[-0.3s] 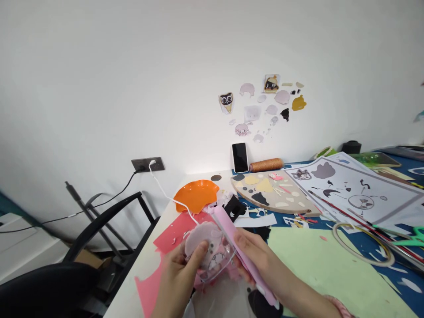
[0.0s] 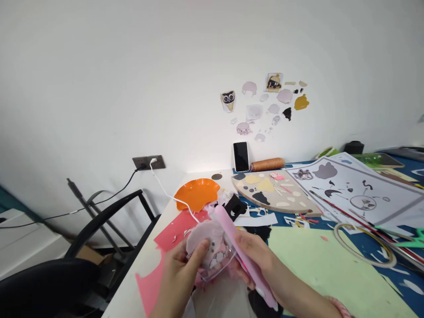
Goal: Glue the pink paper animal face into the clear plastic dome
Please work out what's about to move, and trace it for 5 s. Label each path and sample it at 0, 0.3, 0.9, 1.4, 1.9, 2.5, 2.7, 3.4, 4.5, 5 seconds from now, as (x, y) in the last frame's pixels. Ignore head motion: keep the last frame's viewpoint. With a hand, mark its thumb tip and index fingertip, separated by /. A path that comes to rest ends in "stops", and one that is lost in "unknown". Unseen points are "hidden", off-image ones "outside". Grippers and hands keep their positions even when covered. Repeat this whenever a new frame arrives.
left hand: (208, 240)/(209, 253) (208, 241)/(206, 258) (209, 242)/(206, 260) (207, 242)/(206, 260) (207, 241)/(206, 256) (205, 238)/(207, 253) (207, 239)/(206, 256) (209, 237)/(207, 258) (219, 211)/(215, 227) (223, 208)/(217, 225)

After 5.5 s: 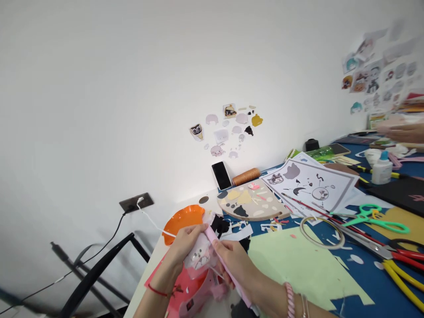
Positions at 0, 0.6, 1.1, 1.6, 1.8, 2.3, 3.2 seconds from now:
clear plastic dome with pink paper animal face: (200, 254) (206, 252) (208, 246) stops
pink corded mini flat iron: (229, 268) (230, 263) (231, 256) stops
left hand: (208, 223)/(205, 237) (213, 218)/(207, 233) (216, 218)/(212, 229) unknown
right hand: (212, 239)/(217, 256) (217, 235)/(221, 254) (221, 235)/(224, 255) stops

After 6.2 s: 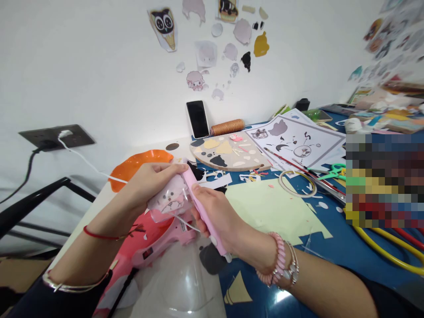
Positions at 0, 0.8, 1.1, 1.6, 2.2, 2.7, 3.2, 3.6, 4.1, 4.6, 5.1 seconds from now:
left hand: (188, 167)/(182, 178) (189, 167)/(178, 181) (188, 167)/(176, 182) (188, 167)/(175, 181) (186, 167)/(172, 182) (185, 167)/(172, 182) (185, 168)/(176, 181) (185, 168)/(174, 181) stops

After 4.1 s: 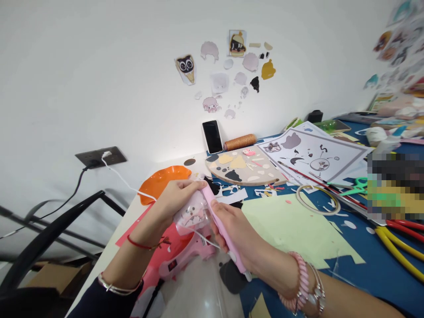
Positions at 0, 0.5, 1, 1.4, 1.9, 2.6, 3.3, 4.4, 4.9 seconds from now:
clear plastic dome with pink paper animal face: (193, 213) (193, 213) (193, 213) (193, 213) (193, 213) (194, 197) (189, 207) (183, 209) (180, 210)
pink corded mini flat iron: (223, 228) (224, 228) (223, 227) (224, 228) (224, 228) (226, 219) (221, 223) stops
left hand: (206, 183)/(197, 195) (205, 183)/(196, 196) (206, 182)/(195, 196) (206, 183)/(196, 196) (206, 182)/(196, 196) (188, 173)/(202, 179) (188, 206)/(188, 204) (170, 208)/(178, 221) (169, 207)/(179, 214)
right hand: (212, 201)/(213, 222) (213, 202)/(213, 221) (212, 201)/(212, 220) (212, 200)/(213, 221) (212, 200)/(213, 221) (215, 190)/(216, 211) (207, 197)/(210, 219) (215, 194)/(205, 232) (216, 193)/(205, 230)

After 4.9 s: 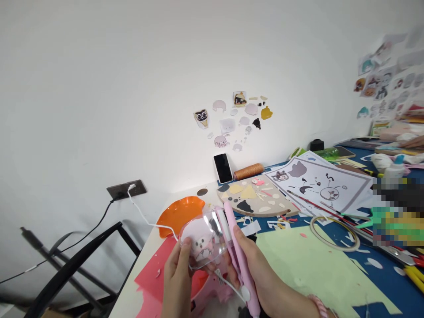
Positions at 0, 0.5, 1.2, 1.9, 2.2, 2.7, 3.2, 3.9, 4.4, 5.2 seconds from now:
right hand: (233, 224)/(224, 262) (234, 225)/(225, 265) (232, 228)/(226, 263) (225, 231)/(221, 253) (226, 230)/(221, 252) (225, 231)/(223, 253) (224, 231)/(224, 253) (223, 229)/(225, 251) (224, 229)/(226, 252) (231, 224)/(225, 260)

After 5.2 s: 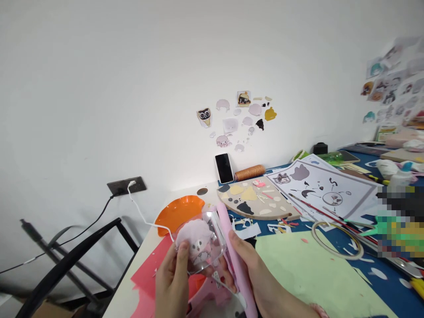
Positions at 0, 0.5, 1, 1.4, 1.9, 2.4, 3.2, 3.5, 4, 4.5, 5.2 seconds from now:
left hand: (191, 239)/(195, 244) (194, 242)/(196, 248) (194, 242)/(195, 251) (195, 242)/(198, 257) (197, 244)/(201, 250) (194, 242)/(196, 252) (196, 244)/(197, 254) (195, 244)/(196, 263) (197, 243)/(198, 251) (195, 244)/(197, 244) (195, 245)/(200, 252)
right hand: (231, 226)/(224, 263) (224, 233)/(221, 259) (224, 233)/(221, 258) (222, 234)/(219, 254) (225, 233)/(223, 254) (225, 233)/(224, 256) (224, 233)/(216, 256) (222, 235)/(220, 257) stops

